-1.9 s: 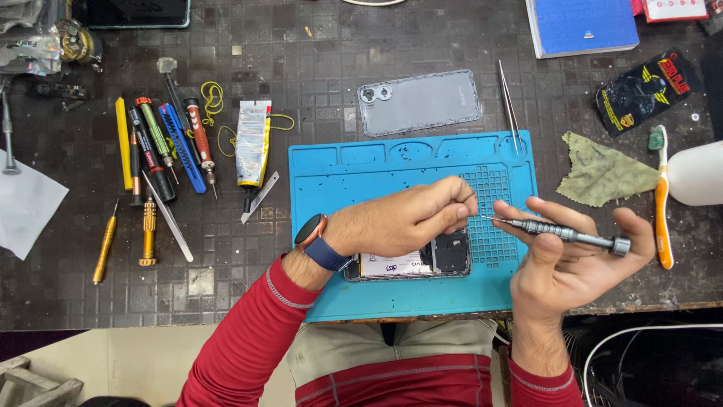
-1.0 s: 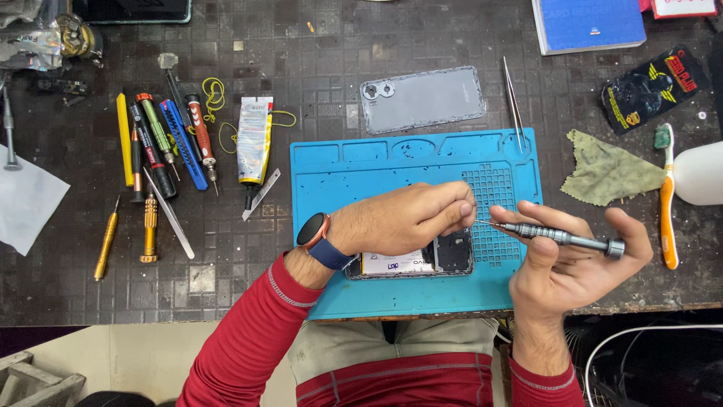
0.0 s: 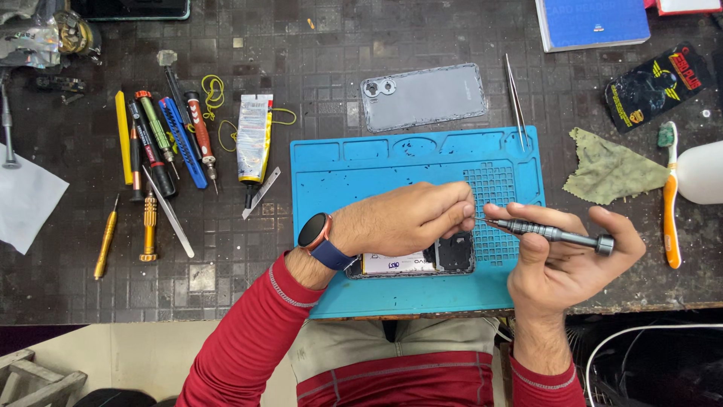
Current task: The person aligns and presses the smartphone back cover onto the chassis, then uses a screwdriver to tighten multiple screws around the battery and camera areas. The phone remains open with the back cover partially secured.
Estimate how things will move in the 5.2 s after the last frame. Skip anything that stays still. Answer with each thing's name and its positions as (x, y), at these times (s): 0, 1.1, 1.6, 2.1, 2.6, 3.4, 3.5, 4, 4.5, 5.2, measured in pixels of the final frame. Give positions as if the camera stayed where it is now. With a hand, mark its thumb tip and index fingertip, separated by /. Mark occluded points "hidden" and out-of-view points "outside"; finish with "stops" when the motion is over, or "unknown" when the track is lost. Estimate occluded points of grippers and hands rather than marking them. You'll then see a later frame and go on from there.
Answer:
grey metal precision screwdriver: (547, 232) (511, 260) (514, 260) (511, 259) (507, 263) (509, 267) (509, 267) (510, 266) (510, 270) (503, 268)
left hand: (470, 211)/(458, 220) (464, 181)/(468, 212) (467, 184)/(468, 211) (467, 186)/(469, 211) (468, 188)/(467, 212) (498, 295)/(494, 254) (495, 289)/(505, 252) (500, 285)/(534, 214) (495, 283)/(537, 231) (502, 293)/(523, 245)
right hand: (528, 235)/(587, 219) (495, 261)/(548, 237) (517, 252)/(563, 244) (511, 247)/(554, 241) (526, 283)/(541, 249) (533, 287)/(542, 261) (532, 288)/(543, 261) (533, 287)/(541, 257) (533, 295)/(538, 259) (530, 292)/(533, 261)

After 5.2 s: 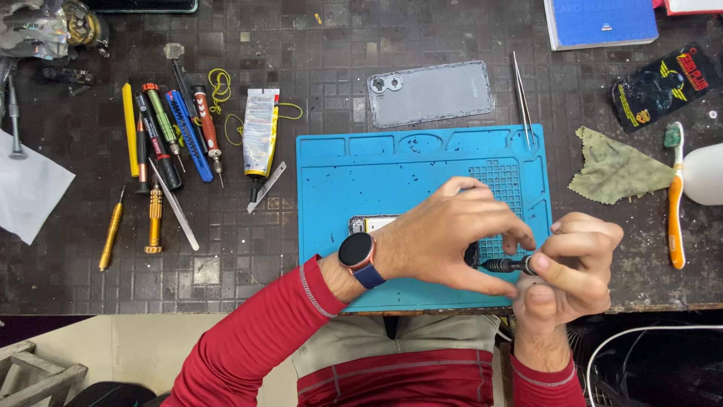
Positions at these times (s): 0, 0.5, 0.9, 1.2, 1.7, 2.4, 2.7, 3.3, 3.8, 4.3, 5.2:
grey metal precision screwdriver: (509, 266) (509, 265) (509, 262) (503, 265) (504, 270) (559, 209) (671, 123) (467, 137) (451, 151) (461, 139) (571, 71)
left hand: (507, 291)/(529, 244) (502, 290)/(521, 259) (497, 282)/(528, 245) (487, 279)/(534, 239) (487, 296)/(506, 248) (405, 118)/(405, 109) (405, 122)/(403, 114) (394, 120)/(390, 116) (396, 120)/(392, 115) (400, 120)/(396, 117) (432, 284)/(449, 207)
right hand: (536, 290)/(540, 259) (534, 293)/(538, 259) (515, 270)/(534, 254) (504, 270)/(530, 261) (504, 266)/(538, 260) (599, 218)/(615, 203) (716, 134)/outside (447, 149)/(481, 96) (436, 167)/(452, 117) (444, 153)/(471, 98) (543, 86)/(606, 31)

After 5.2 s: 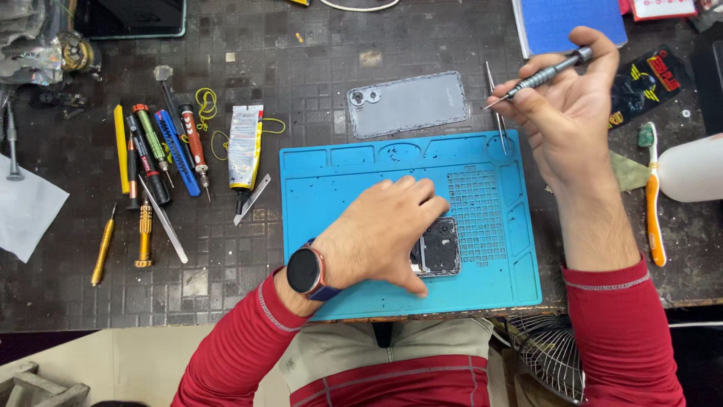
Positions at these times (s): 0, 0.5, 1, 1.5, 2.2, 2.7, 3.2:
grey metal precision screwdriver: (541, 77) (538, 75) (516, 83) (511, 93) (440, 166) stops
opened smartphone with exposed battery: (398, 249) (406, 239) (332, 259) (362, 257) (381, 249) stops
left hand: (418, 288)/(431, 212) (432, 261)/(431, 193) (318, 220)/(284, 194) (323, 264)/(292, 247) (349, 245)/(323, 230) (389, 233)/(369, 205) (412, 244)/(395, 216)
right hand: (515, 92)/(570, 38) (516, 89)/(574, 38) (495, 100)/(549, 45) (483, 115)/(536, 50) (435, 190)/(430, 119) (439, 185)/(434, 122) (436, 188)/(433, 127)

